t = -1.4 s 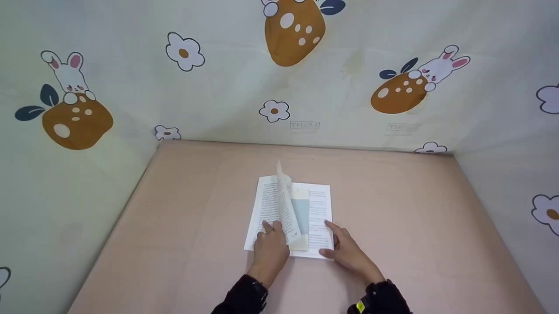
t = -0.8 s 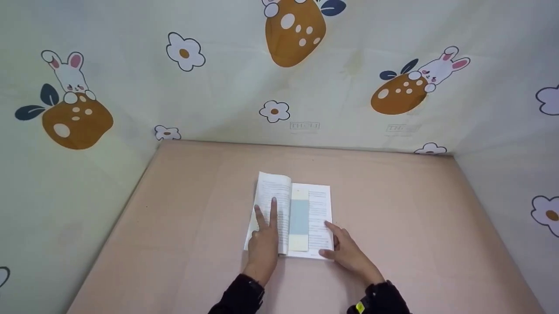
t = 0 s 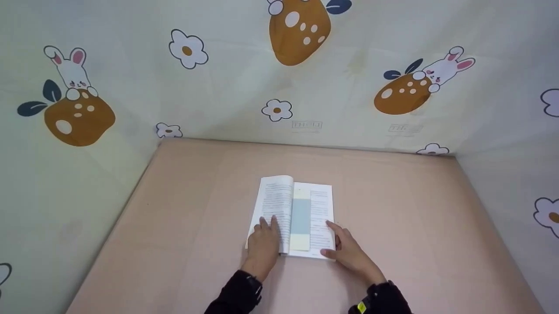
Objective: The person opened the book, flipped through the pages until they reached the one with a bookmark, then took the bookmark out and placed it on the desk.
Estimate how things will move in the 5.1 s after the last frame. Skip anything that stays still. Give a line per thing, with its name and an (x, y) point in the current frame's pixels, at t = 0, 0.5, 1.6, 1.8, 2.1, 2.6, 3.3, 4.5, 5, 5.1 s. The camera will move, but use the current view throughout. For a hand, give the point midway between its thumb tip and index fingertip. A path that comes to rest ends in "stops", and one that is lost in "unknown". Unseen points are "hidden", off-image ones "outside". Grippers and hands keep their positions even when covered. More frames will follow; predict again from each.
blue and cream bookmark: (300, 219) (300, 219) (300, 219) (300, 219) (300, 218) (301, 218) (328, 224) (363, 227) stops
left hand: (270, 228) (281, 232) (282, 233) (282, 233) (283, 233) (281, 230) (280, 229) (283, 234) stops
right hand: (319, 239) (319, 239) (307, 234) (305, 234) (300, 238) (304, 241) (330, 249) (373, 252) stops

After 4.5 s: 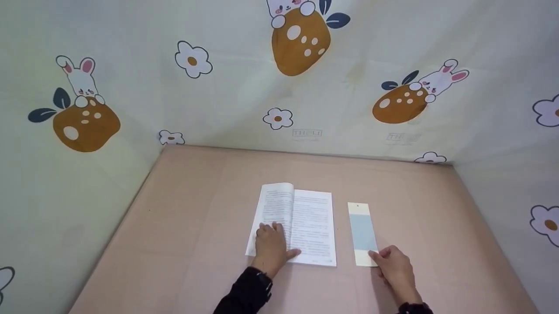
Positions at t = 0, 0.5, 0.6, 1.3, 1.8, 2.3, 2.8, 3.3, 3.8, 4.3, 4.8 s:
paperback book with yellow cover: (292, 225) (292, 225) (292, 225) (292, 225) (292, 224) (294, 222) (308, 223) stops
left hand: (283, 241) (283, 242) (283, 242) (283, 241) (282, 239) (275, 228) (294, 226) (323, 239) (323, 253) (313, 259) (312, 259)
right hand: (373, 260) (371, 260) (369, 258) (310, 254) (309, 255) (308, 254) (308, 255) (319, 244) (325, 245) (318, 254) (316, 255)

